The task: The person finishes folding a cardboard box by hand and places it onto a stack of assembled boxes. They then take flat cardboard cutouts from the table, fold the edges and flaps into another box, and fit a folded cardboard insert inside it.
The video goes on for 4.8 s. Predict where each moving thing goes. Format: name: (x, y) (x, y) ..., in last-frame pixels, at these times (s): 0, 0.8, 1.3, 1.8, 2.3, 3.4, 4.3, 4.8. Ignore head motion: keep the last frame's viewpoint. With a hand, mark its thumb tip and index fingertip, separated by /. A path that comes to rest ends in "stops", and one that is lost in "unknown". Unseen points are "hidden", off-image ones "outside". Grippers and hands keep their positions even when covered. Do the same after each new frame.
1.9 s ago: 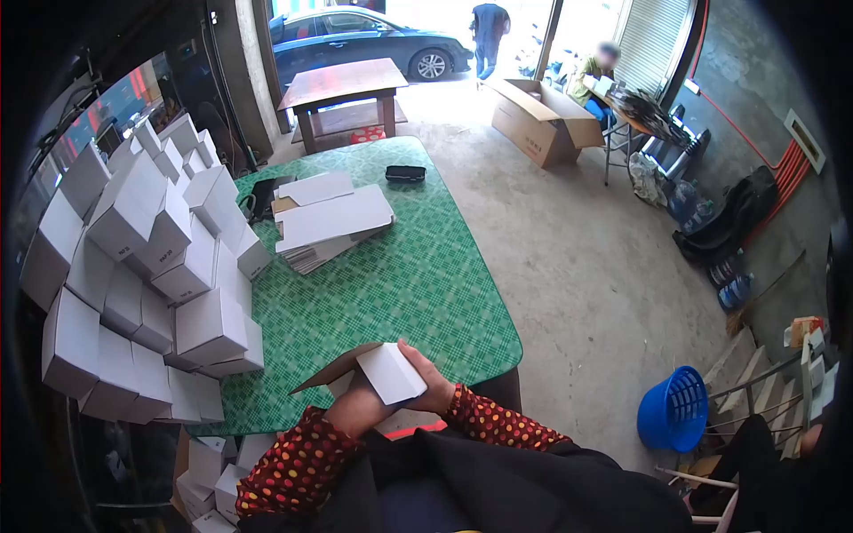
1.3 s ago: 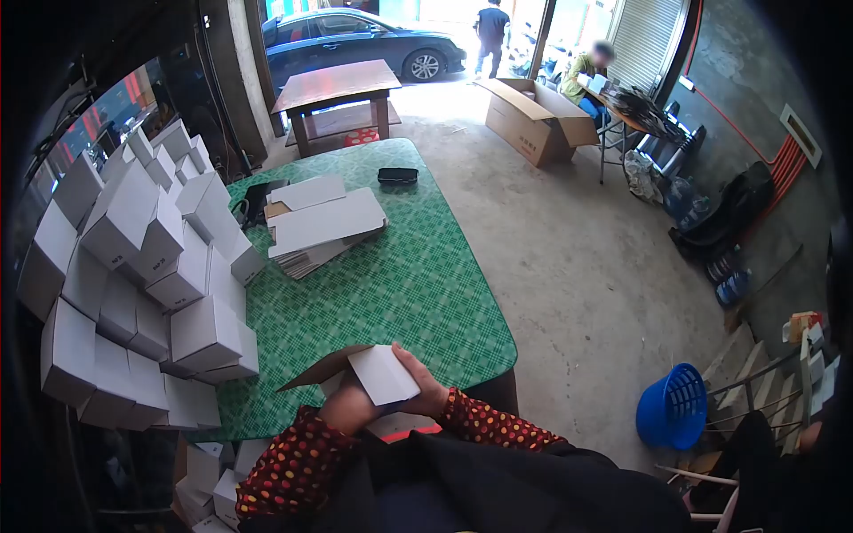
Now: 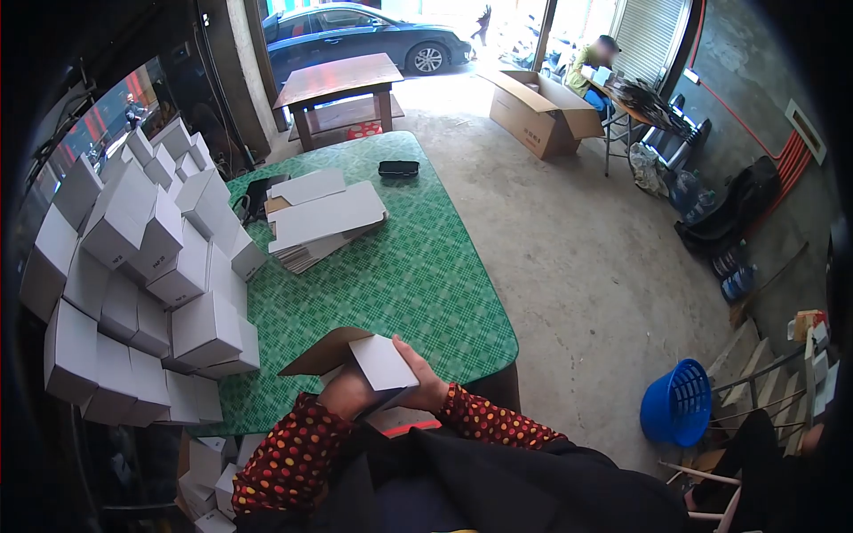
white cardboard box: (371, 369) (372, 370) (374, 354) (355, 373) (353, 371) (368, 378) stops
left hand: (388, 377)/(387, 351) (398, 382)/(396, 352) (363, 389)/(363, 363) (370, 402)/(352, 369) (350, 389)/(320, 361) (375, 404)/(344, 370) (374, 415)/(342, 367) (368, 405)/(345, 368)
right hand: (395, 339)/(371, 353) (396, 337)/(370, 349) (406, 331)/(371, 331) (388, 350)/(382, 332) (379, 367)/(363, 354) (391, 360)/(373, 343) (387, 405)/(363, 335) (389, 394)/(362, 340)

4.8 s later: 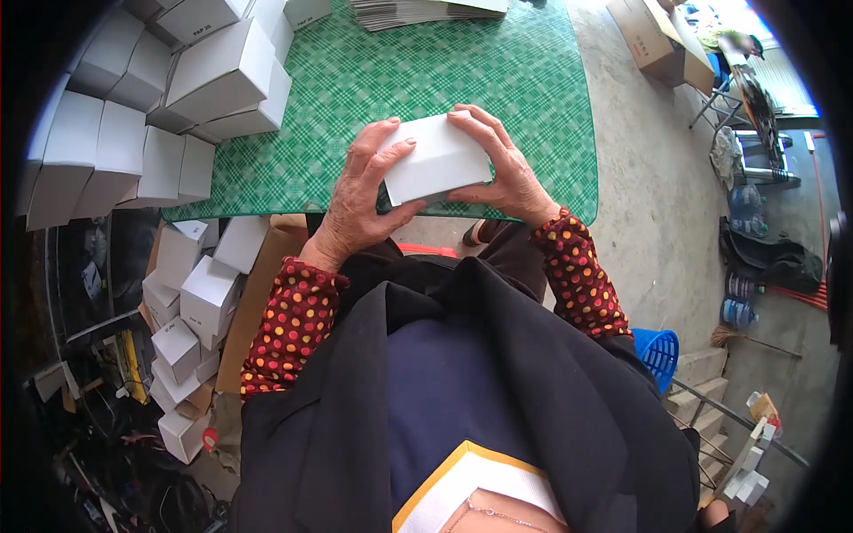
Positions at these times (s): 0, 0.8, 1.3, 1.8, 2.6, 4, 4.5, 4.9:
white cardboard box: (435, 160) (437, 148) (439, 130) stops
left hand: (419, 204)/(416, 144) (435, 190)/(426, 126) (442, 162)/(432, 106) (442, 163)/(447, 110) (452, 169)/(462, 119) (460, 164)/(480, 120) (475, 184)/(487, 129) (473, 180)/(480, 125)
right hand: (451, 200)/(452, 117) (437, 199)/(482, 118) (402, 194)/(487, 125) (409, 191)/(492, 129) stops

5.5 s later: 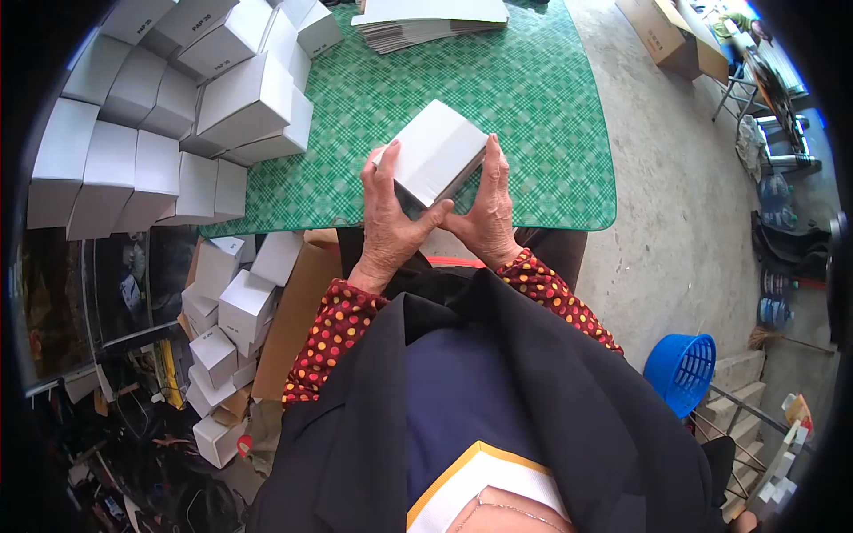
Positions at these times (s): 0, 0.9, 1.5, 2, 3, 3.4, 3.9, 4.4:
white cardboard box: (436, 153) (420, 152) (450, 156) (437, 164) (442, 169) (454, 176) (242, 91) (185, 117)
left hand: (449, 206)/(396, 147) (352, 142)/(387, 137) (393, 146)/(417, 142) (404, 136)/(410, 138) (399, 138)/(414, 143) (420, 184)/(411, 147) (294, 150)/(202, 122) (249, 112)/(205, 69)
right hand: (427, 206)/(488, 139) (491, 170)/(485, 136) (494, 158)/(483, 137) (482, 141)/(463, 132) (482, 137)/(464, 143) (510, 137)/(473, 133) (498, 133)/(474, 128) (491, 137)/(472, 130)

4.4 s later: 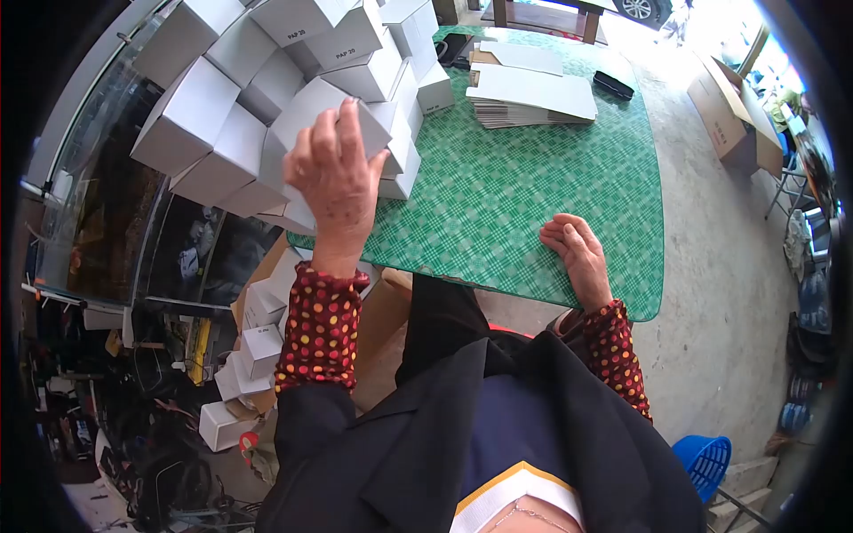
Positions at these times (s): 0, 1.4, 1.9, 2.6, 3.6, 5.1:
white cardboard box: (324, 136) (343, 112) stops
flat white cardboard cutout: (530, 83) (530, 83) (518, 79) (524, 81) (522, 227) (531, 262)
left hand: (379, 153)/(360, 105) (498, 241)/(494, 217) (493, 239)/(493, 225) (490, 238)/(492, 228) (463, 235)/(464, 200) (489, 269)/(498, 253)
right hand: (569, 227)/(555, 217) (555, 122)/(561, 71) (555, 122)/(557, 78) (553, 140)/(565, 90) (545, 294)/(564, 237) (594, 254)/(582, 259)

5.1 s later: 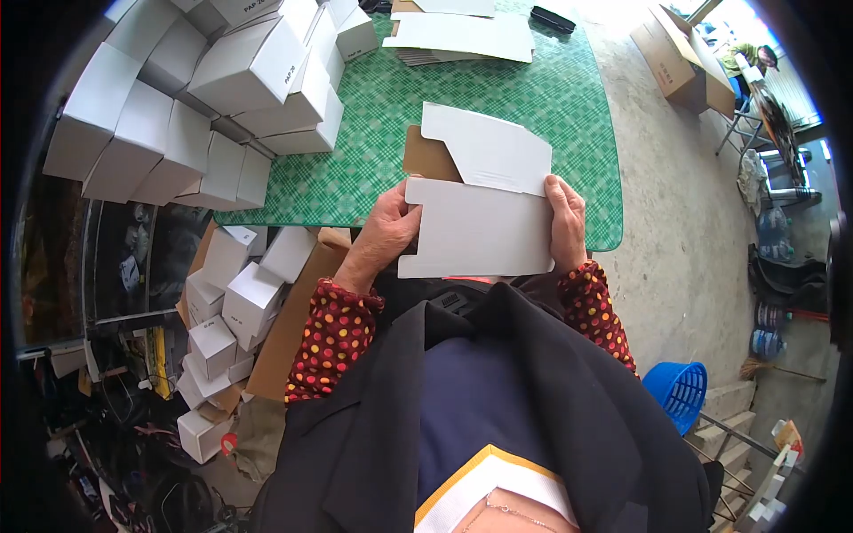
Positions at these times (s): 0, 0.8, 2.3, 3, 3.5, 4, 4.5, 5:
flat white cardboard cutout: (477, 197) (468, 204) (481, 231) (446, 166) (474, 182) (513, 174) (506, 189) (506, 198)
left hand: (431, 210)/(439, 191) (422, 226)/(420, 207) (413, 198)/(448, 201) (443, 154)/(483, 135) (422, 165)/(449, 154) (455, 166)/(484, 156) (466, 183)/(475, 186) (478, 201)/(484, 207)
right hand: (548, 183)/(534, 190) (525, 196)/(529, 178) (594, 171)/(570, 152) (555, 181)/(540, 169) (499, 205)/(490, 197) (516, 204)/(513, 198) (527, 206)/(518, 197) (550, 205)/(546, 205)

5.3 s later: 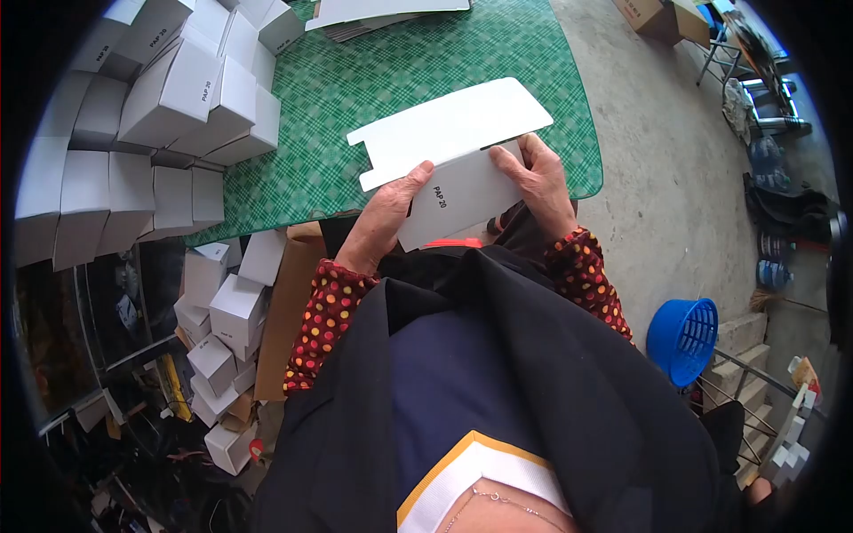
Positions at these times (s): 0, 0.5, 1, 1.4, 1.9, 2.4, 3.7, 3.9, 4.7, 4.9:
flat white cardboard cutout: (456, 159) (452, 151) (448, 148) (446, 149) (444, 149) (442, 148) (455, 156) (454, 161) (457, 165) (440, 166)
left hand: (423, 164)/(438, 176) (440, 177)/(452, 182) (443, 181)/(450, 183) (443, 173)/(454, 182) (433, 172)/(447, 170) (423, 169)/(446, 160) (430, 171)/(436, 174) (433, 175)/(441, 175) (409, 157)/(435, 151) (338, 138)/(401, 124)
right hand: (496, 153)/(502, 157) (459, 153)/(512, 137) (457, 151)/(506, 134) (463, 145)/(505, 135) (450, 153)/(501, 130) (464, 146)/(501, 131) (503, 135)/(531, 111) (472, 144)/(509, 110) (470, 141)/(512, 108) (481, 157)/(516, 125)

